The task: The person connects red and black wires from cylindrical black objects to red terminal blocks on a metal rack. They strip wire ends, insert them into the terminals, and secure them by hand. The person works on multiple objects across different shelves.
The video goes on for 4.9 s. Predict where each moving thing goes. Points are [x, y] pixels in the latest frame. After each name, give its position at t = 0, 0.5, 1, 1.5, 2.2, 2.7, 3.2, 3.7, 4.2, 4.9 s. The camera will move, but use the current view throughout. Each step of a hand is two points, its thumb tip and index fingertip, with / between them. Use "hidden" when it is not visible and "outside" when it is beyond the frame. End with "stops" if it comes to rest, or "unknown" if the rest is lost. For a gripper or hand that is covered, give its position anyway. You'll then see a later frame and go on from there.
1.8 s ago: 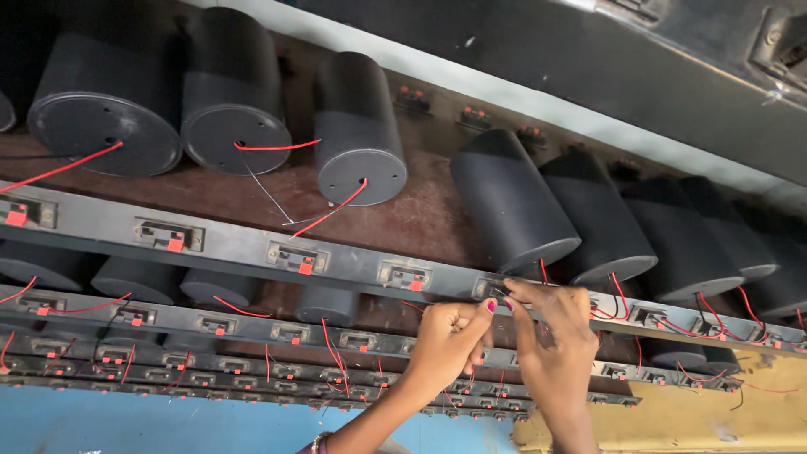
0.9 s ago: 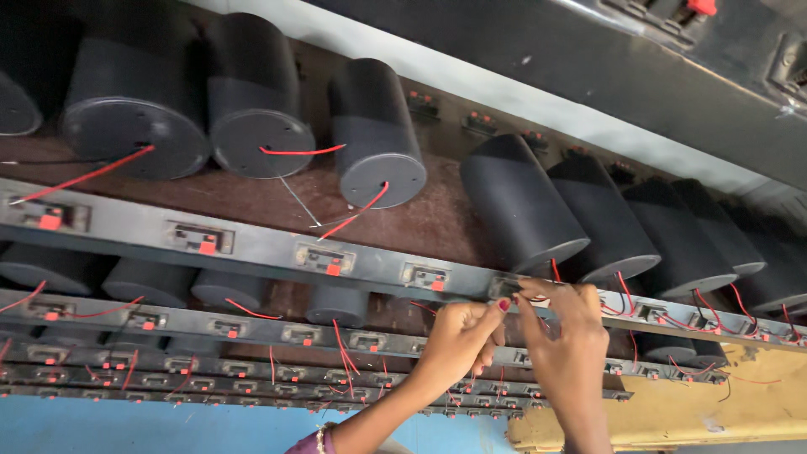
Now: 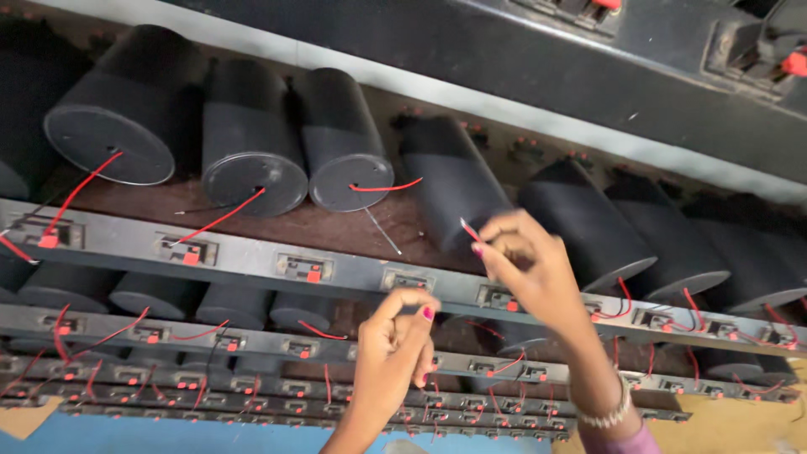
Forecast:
black cylinder with red and black wires: [454, 183] [496, 203] [511, 202] [499, 195] stops
black cylinder with red and black wires: [343, 139] [343, 139] [343, 139] [343, 139] [343, 139] [343, 139] [343, 139] [347, 128] [343, 147] [372, 167]
left hand: [430, 309]/[439, 313] [510, 302]/[509, 318] [514, 309]/[518, 351] [511, 310]/[515, 349] [499, 305]/[500, 346] [497, 304]/[494, 348] [419, 280]/[420, 273] [375, 202]/[374, 191] [360, 215]/[360, 207] [399, 287]/[416, 323]
right hand: [482, 250]/[488, 239] [535, 296]/[540, 288] [531, 311]/[544, 307] [532, 307]/[539, 299] [517, 306]/[522, 294] [510, 303]/[521, 296] [517, 282]/[519, 255] [407, 200]/[383, 182] [385, 224]/[376, 221] [422, 290]/[429, 287]

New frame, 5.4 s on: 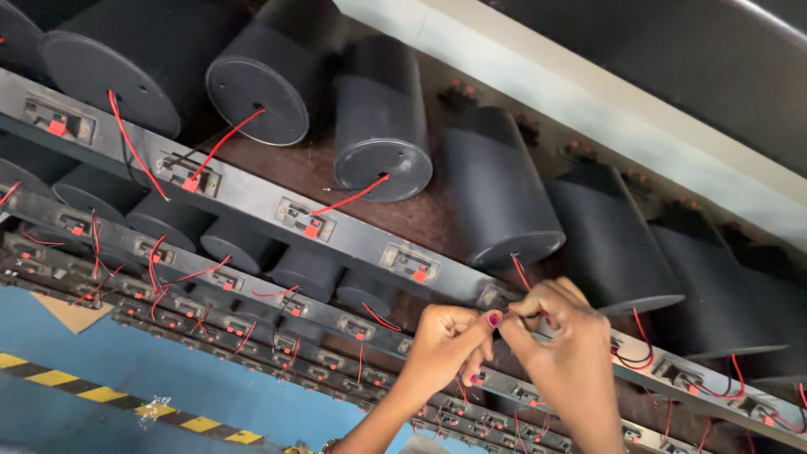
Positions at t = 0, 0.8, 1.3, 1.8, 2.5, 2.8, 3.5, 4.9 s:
black cylinder with red and black wires: [381, 119] [381, 119] [381, 119] [381, 119] [381, 119] [381, 119] [381, 119] [349, 122]
left hand: [492, 316]/[486, 356] [490, 318]/[487, 356] [511, 325]/[503, 362] [510, 325]/[501, 364] [508, 325]/[497, 362] [499, 328]/[495, 362] [487, 313]/[484, 355] [223, 244]/[230, 277]
right hand: [507, 318]/[521, 314] [520, 326]/[513, 293] [569, 316]/[567, 306] [542, 331]/[545, 312] [528, 329]/[534, 317] [529, 323]/[530, 309] [504, 318]/[513, 307] [315, 212]/[309, 190]

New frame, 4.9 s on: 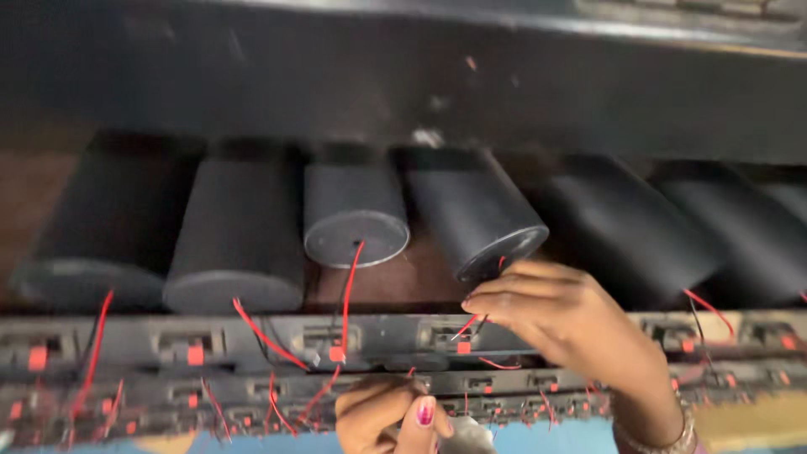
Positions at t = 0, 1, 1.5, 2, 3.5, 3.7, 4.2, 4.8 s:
black cylinder with red and black wires: [473, 212] [510, 223] stops
black cylinder with red and black wires: [354, 206] [354, 206] [354, 206] [354, 206] [354, 206] [354, 206] [358, 187] [367, 225]
left hand: [427, 396]/[437, 422] [581, 375]/[579, 440] [583, 371]/[577, 439] [559, 371]/[584, 424] [556, 375]/[564, 428] [552, 416]/outside [386, 453]/outside [440, 372]/[471, 406]
right hand: [491, 322]/[476, 302] [597, 377]/[611, 376] [594, 371]/[611, 363] [647, 350]/[643, 329] [573, 377]/[577, 361] [517, 373]/[511, 333] [400, 309]/[396, 277] [482, 396]/[481, 393]

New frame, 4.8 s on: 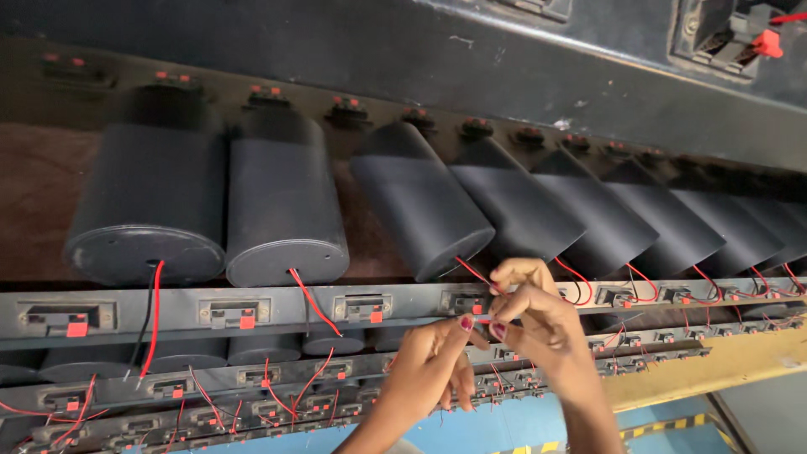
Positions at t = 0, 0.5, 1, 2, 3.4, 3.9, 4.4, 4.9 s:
black cylinder with red and black wires: [422, 202] [414, 181] stops
wide black cylinder with red and black wires: [284, 198] [284, 198] [284, 198] [284, 198] [306, 192] [315, 187] [309, 178] [309, 178]
left hand: [465, 322]/[484, 350] [475, 317]/[486, 359] [465, 319]/[478, 356] [457, 313]/[470, 356] [276, 340]/[301, 358] [315, 317]/[334, 350] [344, 307]/[349, 351] [348, 312]/[358, 354]
right hand: [503, 334]/[506, 329] [494, 313]/[503, 313] [495, 314]/[498, 296] [476, 311]/[485, 304] [332, 316]/[315, 300] [371, 322]/[368, 309] [362, 316]/[367, 305] [373, 313]/[370, 290]

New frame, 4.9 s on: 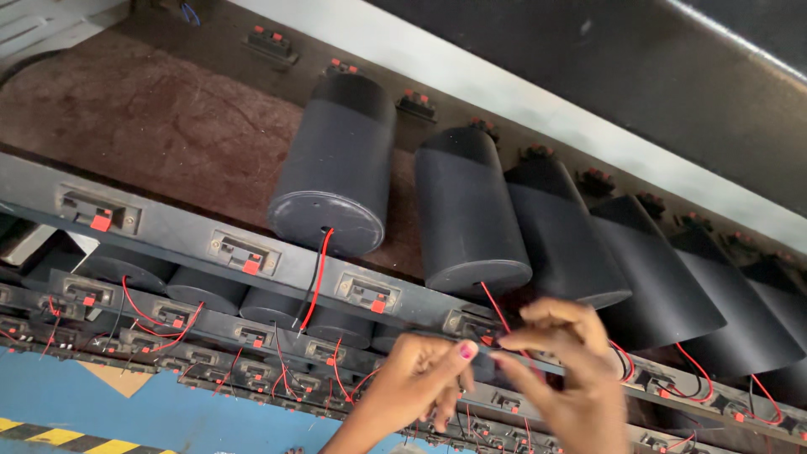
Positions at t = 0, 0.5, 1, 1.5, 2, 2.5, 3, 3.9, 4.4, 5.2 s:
left hand: [469, 347]/[465, 390] [483, 354]/[480, 396] [484, 349]/[478, 394] [483, 349]/[472, 393] [479, 346]/[471, 390] [478, 345]/[469, 391] [477, 347]/[466, 389] [471, 338]/[461, 380] [482, 348]/[469, 390] [481, 348]/[474, 394]
right hand: [500, 359]/[506, 336] [516, 337]/[519, 322] [509, 344]/[508, 326] [494, 347]/[498, 333] [500, 345]/[488, 324] [494, 346]/[502, 317] [492, 345]/[493, 303] [487, 329]/[491, 297] [491, 343]/[504, 318] [490, 345]/[496, 319]

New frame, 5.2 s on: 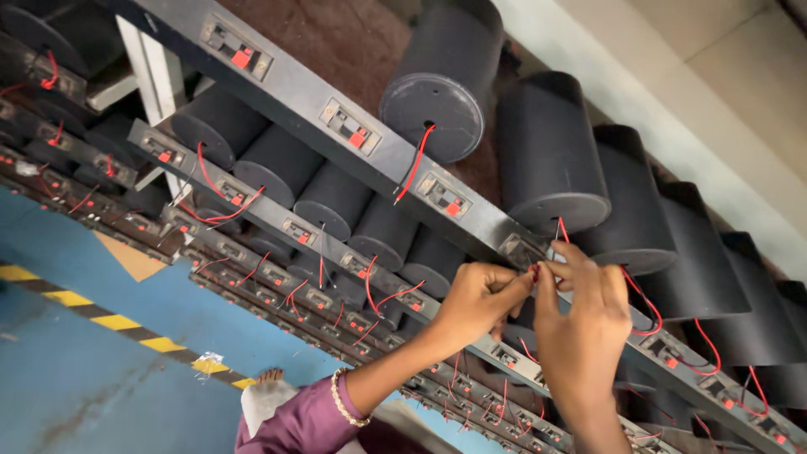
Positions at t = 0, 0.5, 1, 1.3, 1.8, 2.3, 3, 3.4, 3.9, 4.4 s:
wide black cylinder with red and black wires: [444, 81] [444, 81] [452, 84] [458, 89] [470, 103] stops
left hand: [533, 276]/[512, 316] [391, 225]/[396, 276] [361, 167]/[372, 150] [404, 182]/[411, 200] [431, 217]/[419, 252] [433, 211]/[417, 252] [455, 225]/[436, 269] stops
right hand: [544, 272]/[560, 248] [473, 222]/[467, 196] [421, 182]/[431, 164] [459, 209]/[461, 193] [448, 221]/[458, 215] [457, 221]/[462, 203] [475, 249]/[479, 227] [470, 241]/[480, 230] [483, 231]/[488, 209] [474, 224]/[478, 204]

